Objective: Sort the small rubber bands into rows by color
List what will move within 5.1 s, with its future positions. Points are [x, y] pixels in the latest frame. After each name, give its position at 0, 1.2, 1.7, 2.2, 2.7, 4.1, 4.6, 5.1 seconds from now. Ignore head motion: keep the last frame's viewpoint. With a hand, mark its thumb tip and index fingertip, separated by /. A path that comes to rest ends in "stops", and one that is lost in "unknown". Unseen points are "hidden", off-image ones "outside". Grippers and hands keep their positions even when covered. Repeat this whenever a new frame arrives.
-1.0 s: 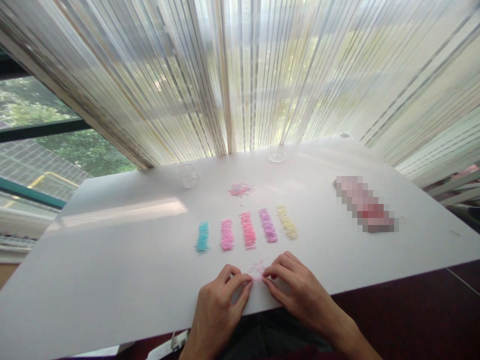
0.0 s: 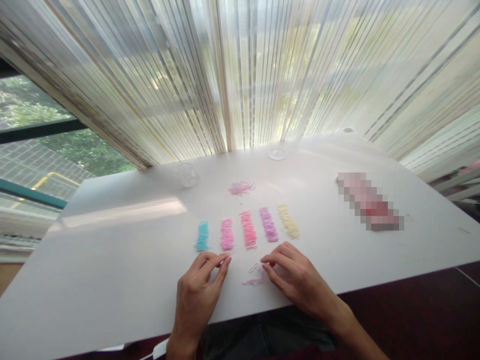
small coral band: hidden [276, 276] [275, 276] [267, 256] [251, 249] hidden hidden hidden
small pink band: hidden hidden [253, 280] [248, 277] [237, 268] [225, 247] hidden hidden
left hand: [229, 263]/[233, 259] [231, 275]/[231, 265] [250, 282]/[253, 282] [242, 280]/[246, 278] [232, 273]/[235, 270] [219, 249]/[223, 247] [230, 267]/[231, 259] [256, 279]/[258, 277]
right hand: [265, 264]/[259, 265] [280, 266]/[272, 267] [283, 274]/[281, 279] [273, 255]/[269, 262] [257, 256]/[251, 253] [263, 265]/[258, 266] [276, 268]/[268, 269] [275, 265]/[272, 272]

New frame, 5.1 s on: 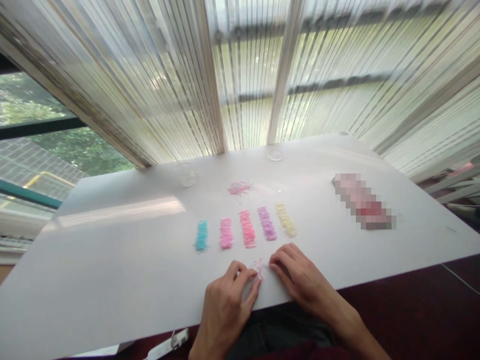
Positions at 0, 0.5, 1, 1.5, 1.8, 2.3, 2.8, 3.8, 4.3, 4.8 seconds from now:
small purple band: [258, 274] [262, 263] [263, 259] [274, 242] [273, 233] hidden hidden hidden hidden hidden
small purple band: hidden hidden hidden hidden hidden hidden [259, 267] [273, 234] hidden hidden
left hand: [255, 277]/[257, 276] [254, 267]/[259, 264] [255, 264]/[260, 260] [254, 267]/[256, 256] [246, 279]/[250, 275] [242, 282]/[243, 279] [239, 282]/[243, 283] [236, 283]/[239, 284] [236, 281]/[239, 285] [238, 285]/[240, 283]
right hand: [274, 263]/[271, 270] [271, 263]/[267, 268] [270, 261]/[268, 263] [280, 244]/[276, 245] [280, 235]/[276, 233] [271, 269]/[265, 269] [265, 268]/[260, 272] [280, 235]/[277, 237] [266, 264]/[259, 265] [255, 276]/[249, 279]

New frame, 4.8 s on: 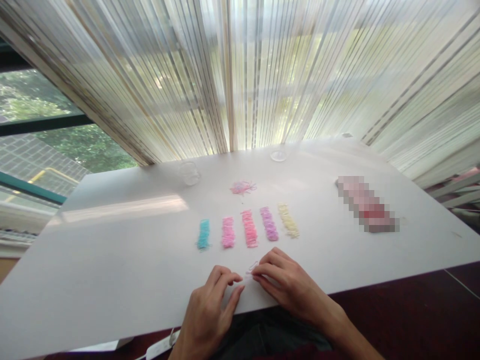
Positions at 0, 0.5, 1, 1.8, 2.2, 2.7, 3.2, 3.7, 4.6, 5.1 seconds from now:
small pink band: [250, 274] [251, 271] [227, 246] hidden hidden hidden hidden hidden hidden hidden
small pink band: hidden hidden hidden hidden hidden [249, 272] [251, 266] [232, 251] hidden hidden
small purple band: hidden hidden hidden hidden hidden hidden [262, 266] [267, 249] [276, 240] [274, 239]
left hand: [239, 284]/[242, 282] [243, 277]/[248, 274] [222, 248]/[222, 245] [270, 237]/[269, 238] [248, 266]/[247, 261] [242, 274]/[245, 275] [245, 273]/[246, 264] [227, 258]/[227, 255] [222, 259]/[223, 255] [222, 263]/[224, 259]
right hand: [257, 275]/[251, 278] [260, 273]/[254, 273] [266, 263]/[260, 262] [306, 250]/[301, 243] [285, 260]/[279, 258] [268, 273]/[260, 267] [268, 269]/[261, 269] [277, 251]/[269, 252] [284, 244]/[278, 245] [282, 242]/[277, 242]

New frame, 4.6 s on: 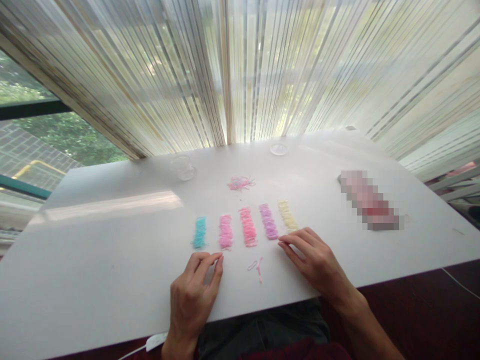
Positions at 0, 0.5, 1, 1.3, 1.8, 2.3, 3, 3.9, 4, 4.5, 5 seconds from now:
small purple band: [252, 265] [252, 265] [252, 265] [252, 265] [252, 265] [256, 269] [260, 265] [275, 242] [274, 240] hidden hidden
left hand: [218, 260]/[220, 255] [219, 264]/[221, 259] [218, 264]/[221, 261] [219, 264]/[221, 260] [247, 271]/[247, 266] [248, 275]/[253, 273] [249, 270]/[254, 266] [246, 272]/[252, 266] [248, 272]/[253, 267] [254, 271]/[255, 269] [250, 268]/[251, 262]
right hand: [284, 244]/[277, 244] [282, 241]/[277, 241] [282, 240]/[276, 241] [282, 236]/[276, 234] [279, 250]/[272, 247] [264, 268]/[257, 267] [270, 264]/[263, 262] [282, 242]/[276, 244] [283, 243]/[278, 244] [277, 256]/[271, 257] [267, 258]/[262, 262]

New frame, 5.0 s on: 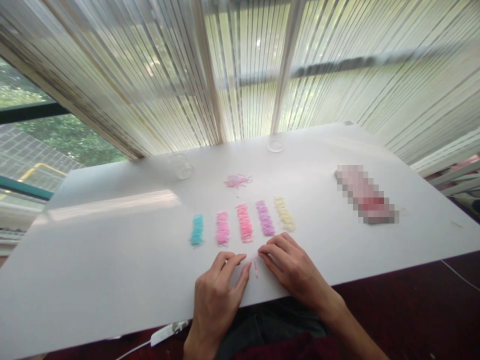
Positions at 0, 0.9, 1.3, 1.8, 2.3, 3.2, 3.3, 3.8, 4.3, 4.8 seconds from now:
small coral band: [251, 256] [243, 241] hidden hidden hidden hidden hidden hidden hidden hidden
small pink band: [256, 272] [255, 267] [255, 265] [251, 268] [253, 268] [257, 268] [257, 268] [257, 267] [252, 263] [223, 252]
left hand: [245, 264]/[247, 258] [237, 243]/[238, 239] [226, 247]/[230, 242] [193, 249]/[195, 243] [215, 248]/[218, 243] [213, 246]/[216, 240] [214, 245]/[216, 239] [214, 255]/[215, 246] [243, 266]/[248, 263] [219, 258]/[225, 254]
right hand: [262, 253]/[258, 257] [258, 276]/[254, 272] [258, 273]/[258, 276] [260, 269]/[258, 275] [261, 268]/[260, 275] [261, 268]/[260, 273] [262, 268]/[261, 274] [263, 266]/[260, 272] [260, 265]/[257, 269] [261, 261]/[257, 266]

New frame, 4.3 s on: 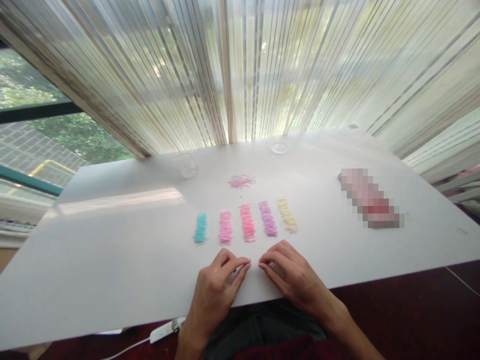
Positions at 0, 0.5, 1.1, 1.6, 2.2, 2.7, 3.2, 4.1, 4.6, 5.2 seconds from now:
bunch of mixed pink and purple bands: [240, 181] [240, 181] [240, 181] [240, 181] [240, 181] [240, 181] [240, 181] [240, 181] [240, 181] [238, 171]
small pink band: [254, 262] [226, 250] [224, 245] [226, 244] hidden hidden hidden hidden hidden hidden
left hand: [246, 265]/[251, 262] [223, 256]/[228, 253] [217, 249]/[219, 243] [224, 247]/[223, 247] [203, 252]/[202, 248] [223, 244]/[216, 249] [220, 249]/[220, 249] [227, 240]/[228, 236] [250, 180]/[233, 169] unknown
right hand: [263, 264]/[259, 268] [264, 261]/[259, 265] [265, 262]/[261, 267] [267, 264]/[263, 269] [286, 255]/[282, 259] stops

